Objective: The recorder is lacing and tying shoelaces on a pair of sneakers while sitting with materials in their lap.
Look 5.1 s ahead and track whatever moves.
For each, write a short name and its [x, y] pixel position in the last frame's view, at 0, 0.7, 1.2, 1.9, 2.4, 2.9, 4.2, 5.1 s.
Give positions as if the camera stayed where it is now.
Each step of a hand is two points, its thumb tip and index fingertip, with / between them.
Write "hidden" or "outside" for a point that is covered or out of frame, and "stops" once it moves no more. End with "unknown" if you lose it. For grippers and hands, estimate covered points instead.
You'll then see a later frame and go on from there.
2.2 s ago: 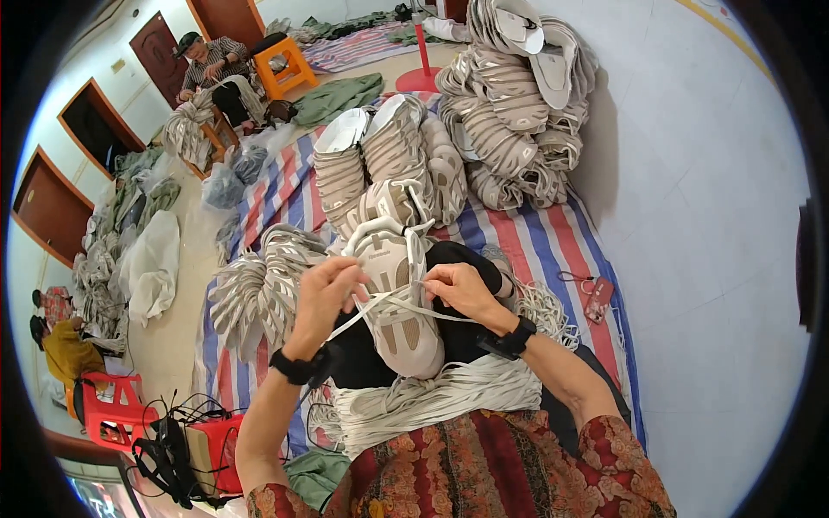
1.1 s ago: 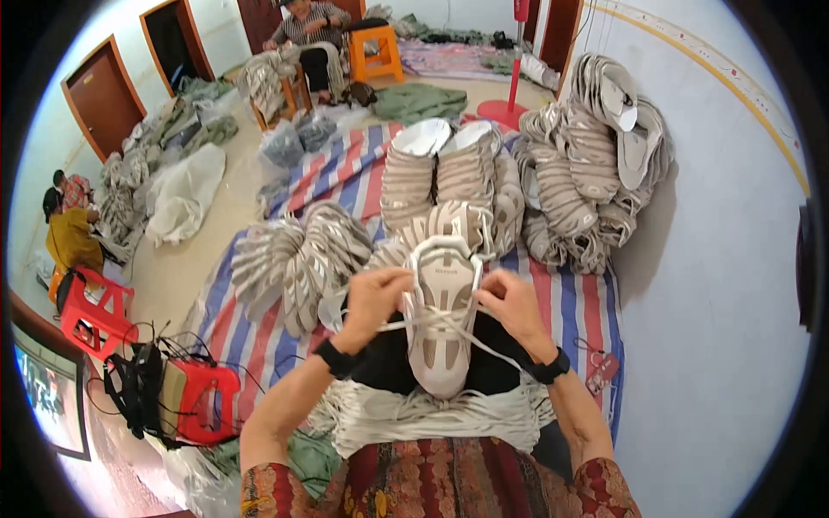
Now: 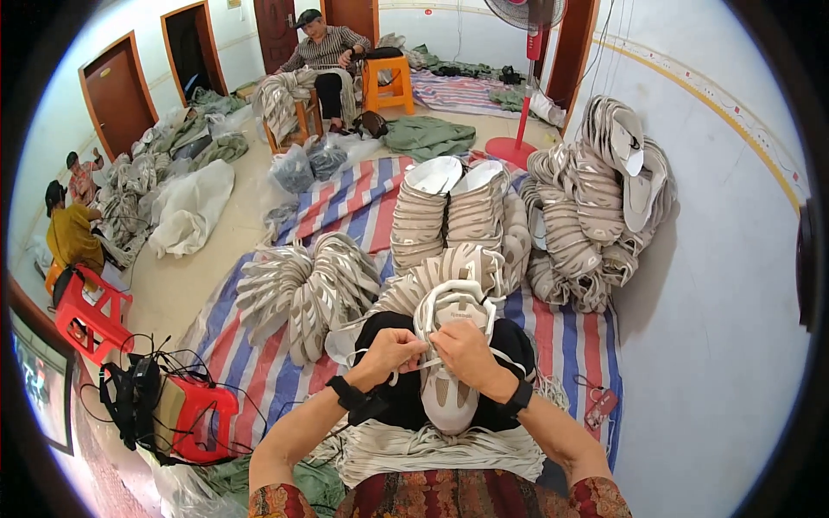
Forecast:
off-white shoelace: [431, 357] [461, 366] [461, 364] [456, 353] [457, 359] [456, 361] [452, 362] [436, 367]
left hand: [424, 344]/[420, 353] [474, 343]/[480, 337] [477, 343]/[481, 335] [440, 331]/[438, 327] [452, 336]/[453, 329] [464, 303]/[463, 297] [470, 302]/[466, 312] [474, 305]/[466, 314]
right hand: [438, 348]/[437, 341] [490, 343]/[489, 317] [493, 349]/[491, 322] [479, 352]/[482, 326] [464, 357]/[464, 354] [481, 342]/[480, 334] [469, 342]/[470, 335] [431, 366]/[435, 363]

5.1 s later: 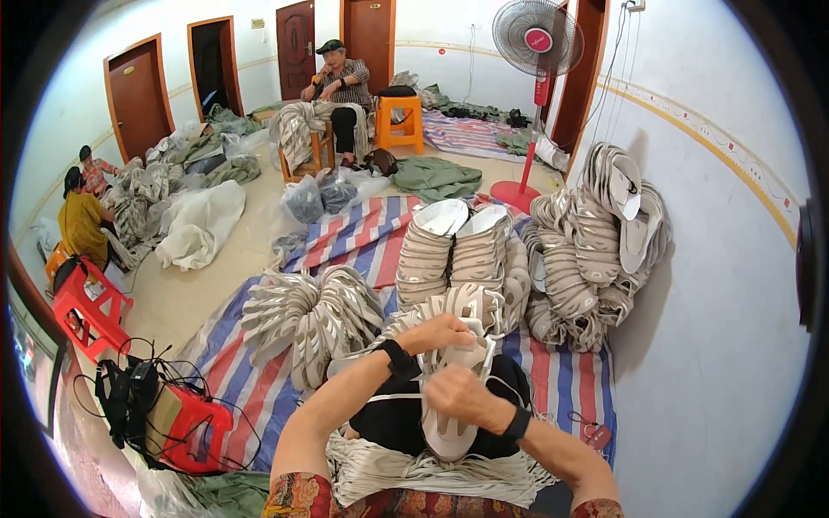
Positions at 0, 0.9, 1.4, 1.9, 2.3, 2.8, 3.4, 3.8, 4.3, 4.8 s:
off-white shoelace: [437, 395] [448, 389] [446, 390] [456, 391] [454, 392] [457, 386] [452, 390] [449, 389] [452, 383] [455, 385]
left hand: [474, 339]/[466, 349] [446, 361]/[442, 360] [444, 367]/[441, 364] [446, 371]/[445, 369] [446, 368]/[448, 368] [439, 371]/[445, 366] [440, 373]/[437, 370] [441, 361]/[439, 359] [272, 328]/[272, 323] [418, 359]/[419, 347]
right hand: [432, 395]/[435, 391] [460, 383]/[471, 383] [453, 394]/[457, 395] [471, 382]/[475, 378] [465, 378]/[469, 377] [491, 362]/[498, 366] [463, 370]/[471, 368] [466, 371]/[470, 368] [573, 350]/[577, 350] [486, 426]/[486, 386]

